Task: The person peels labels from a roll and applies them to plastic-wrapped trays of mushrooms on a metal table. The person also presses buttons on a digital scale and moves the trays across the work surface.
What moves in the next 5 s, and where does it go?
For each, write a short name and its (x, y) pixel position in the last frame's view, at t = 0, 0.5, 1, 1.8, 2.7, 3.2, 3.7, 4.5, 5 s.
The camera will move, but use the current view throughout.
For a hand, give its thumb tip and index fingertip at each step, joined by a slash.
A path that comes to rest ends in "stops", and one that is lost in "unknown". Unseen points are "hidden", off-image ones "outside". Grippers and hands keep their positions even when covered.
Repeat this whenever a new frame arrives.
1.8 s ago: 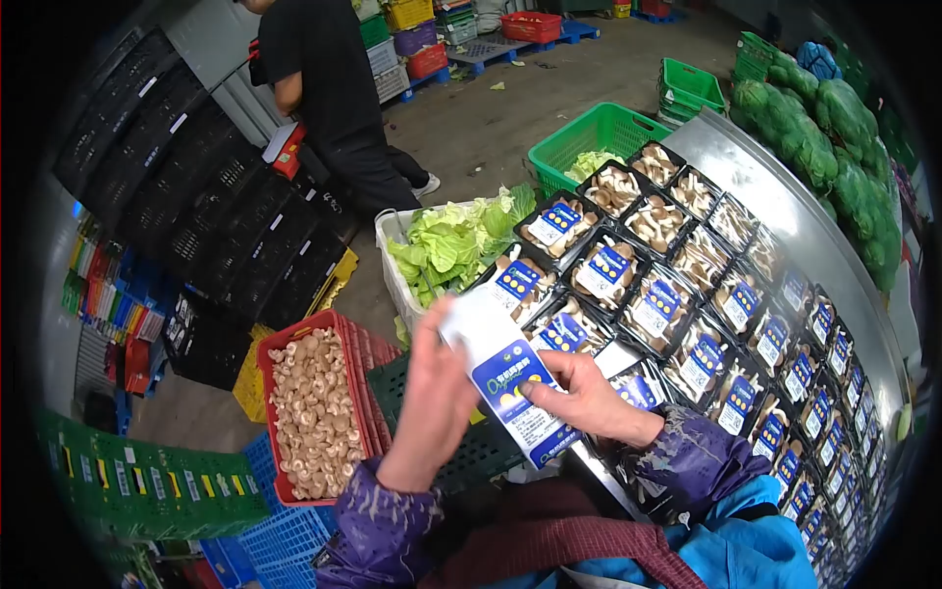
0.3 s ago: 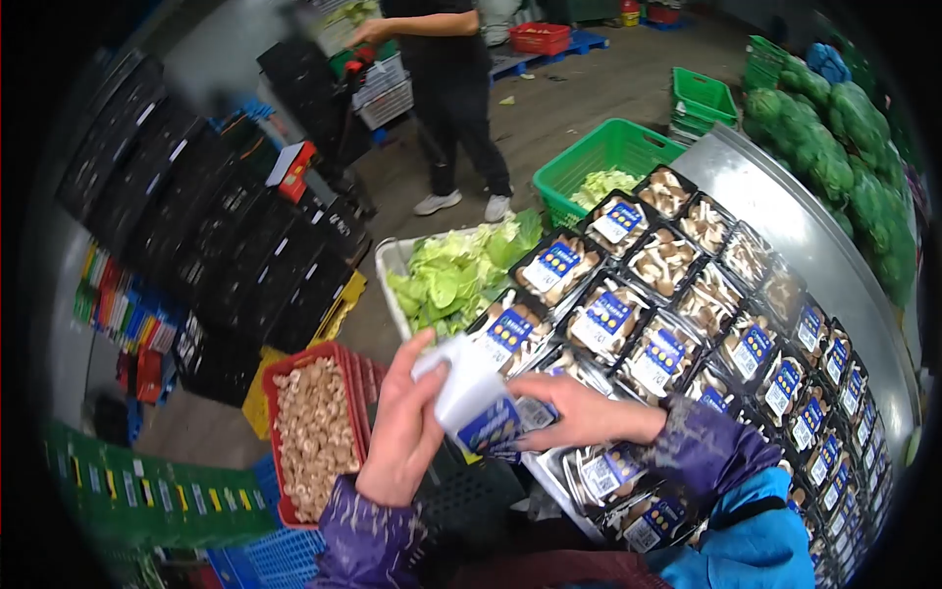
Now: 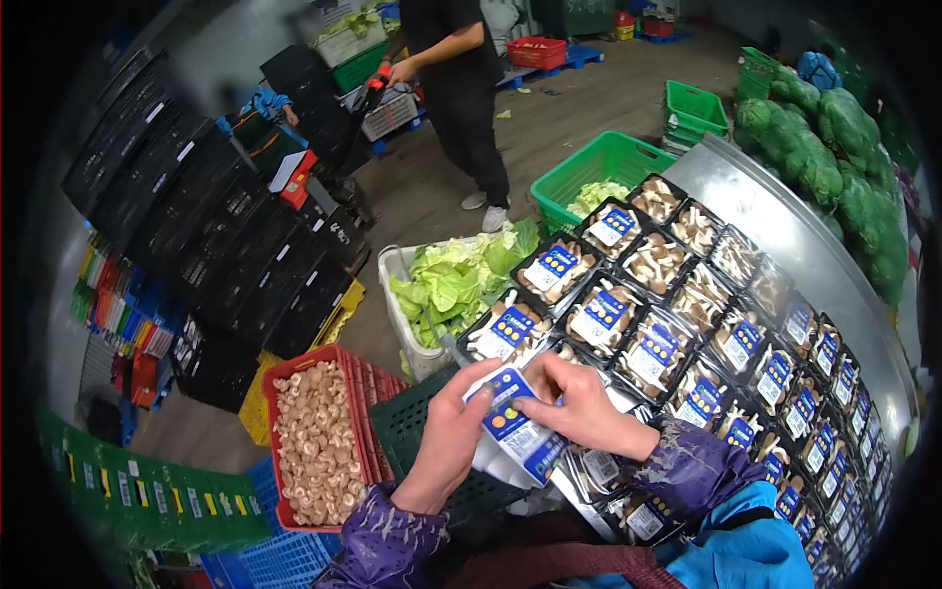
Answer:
strip of blue labels on white backing: (512, 439) (521, 406) (510, 399) (540, 459) (541, 380) (509, 385) (545, 371) (503, 357) (492, 340)
blue and white label: (505, 405) (625, 292) (641, 276) (656, 260) stops
blue and white label: hidden hidden hidden (514, 439) (703, 300) stops
blue and white label: hidden hidden hidden hidden (560, 404) (496, 364) (537, 354) (653, 197) (656, 197)
left hand: (493, 389)/(503, 364) (492, 386)/(477, 363) (507, 390)/(490, 353) (517, 411)/(535, 406) (518, 353)/(503, 314) (493, 364)/(502, 337) (536, 347)/(544, 324) (475, 346)/(471, 332) (481, 345)/(460, 314)
right hand: (528, 403)/(528, 380) (645, 268)/(655, 263) (650, 258)/(655, 238) (538, 436)/(538, 417) (596, 389)/(583, 331) (515, 372)/(520, 330) (548, 357)/(553, 325) (657, 184)/(661, 174) (611, 237)/(609, 216)

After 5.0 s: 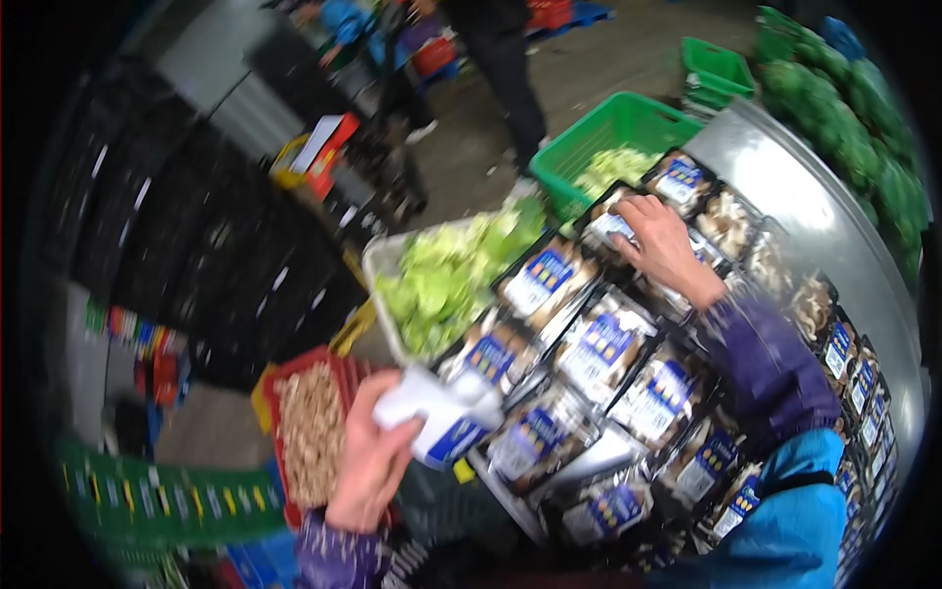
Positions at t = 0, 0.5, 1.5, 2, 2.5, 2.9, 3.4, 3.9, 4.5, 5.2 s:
strip of blue labels on white backing: (436, 414) (448, 501) (462, 538) (468, 539) (474, 539) (478, 540) (449, 483) (436, 499) (416, 522) (489, 527)
blue and white label: hidden (413, 449) (472, 543) hidden hidden hidden (756, 249) (743, 234) (731, 222) (731, 222)
blue and white label: hidden (481, 527) hidden hidden hidden hidden hidden hidden (425, 529) (486, 528)
left hand: (420, 423)/(398, 379) (385, 428)/(392, 397) (453, 521)/(451, 475) unknown
right hand: (616, 246)/(613, 218) (428, 460)/(417, 464) (483, 559)/(497, 523) unknown

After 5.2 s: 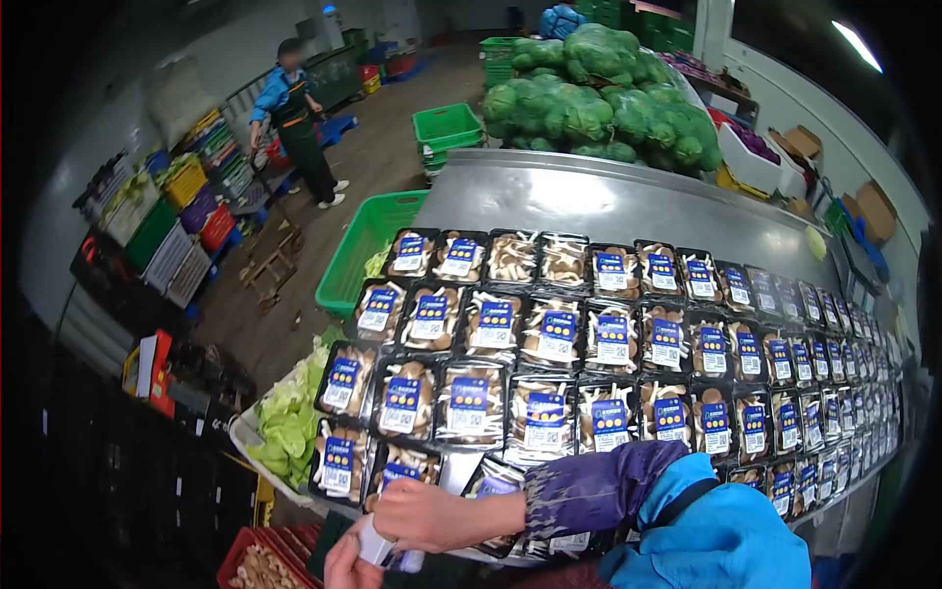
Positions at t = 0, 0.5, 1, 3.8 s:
strip of blue labels on white backing: (383, 545) (355, 515) (352, 526) outside
blue and white label: (391, 554) (510, 251) (501, 250) (525, 260)
left hand: (349, 537)/(363, 523) (341, 523)/(328, 509) (353, 526)/(322, 512) outside
right hand: (392, 529)/(385, 519) (513, 244)/(511, 231) (505, 270)/(493, 257) (663, 331)/(673, 304)

